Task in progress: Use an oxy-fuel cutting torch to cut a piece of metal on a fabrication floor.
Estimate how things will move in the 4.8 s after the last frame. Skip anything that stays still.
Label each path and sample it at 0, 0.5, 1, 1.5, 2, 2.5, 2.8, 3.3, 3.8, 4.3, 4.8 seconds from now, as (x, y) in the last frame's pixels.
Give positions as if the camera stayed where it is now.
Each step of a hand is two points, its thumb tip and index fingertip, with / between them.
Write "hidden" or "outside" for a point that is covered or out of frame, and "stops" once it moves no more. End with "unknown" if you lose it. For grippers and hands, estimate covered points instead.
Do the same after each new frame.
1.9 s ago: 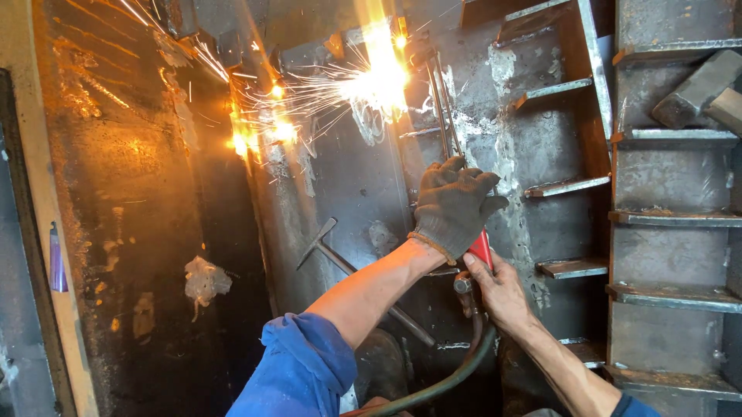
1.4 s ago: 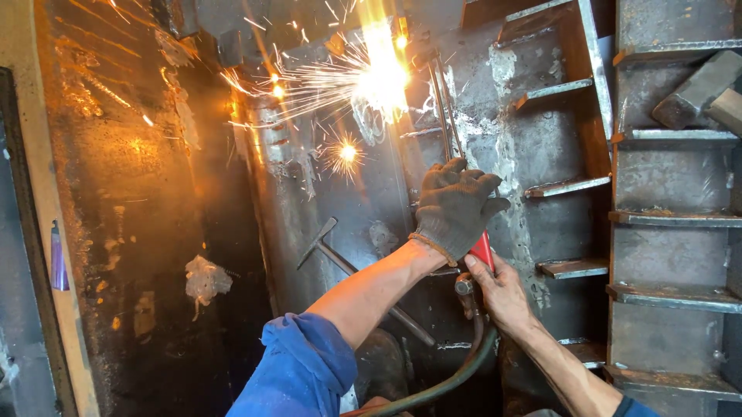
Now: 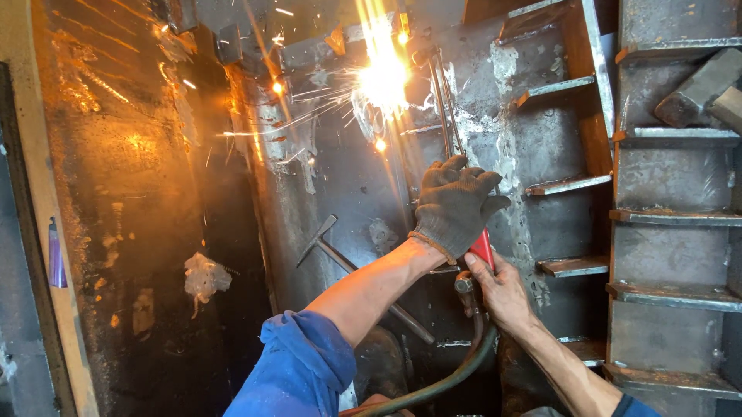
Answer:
red-handled cutting torch with hoses: (482, 243) (481, 243) (482, 243) (482, 243) (482, 243) (490, 250) (493, 253) (498, 252) (533, 272) (553, 273) (522, 269)
left hand: (508, 205)/(495, 182) (505, 204)/(494, 179) (507, 203)/(495, 181) (506, 203)/(493, 181) (507, 202)/(494, 180) (521, 208)/(510, 183) (524, 212)/(512, 185) (526, 216)/(519, 182) (568, 238)/(559, 204) (591, 228)/(580, 198) (548, 223)/(537, 203)
right hand: (469, 258)/(462, 250) (468, 257)/(461, 251) (468, 257)/(461, 251) (469, 257)/(462, 252) (469, 256)/(462, 249) (478, 260)/(469, 258) (479, 264)/(470, 263) (484, 260)/(474, 263) (519, 280)/(506, 289) (541, 275)/(526, 279) (510, 274)/(498, 280)

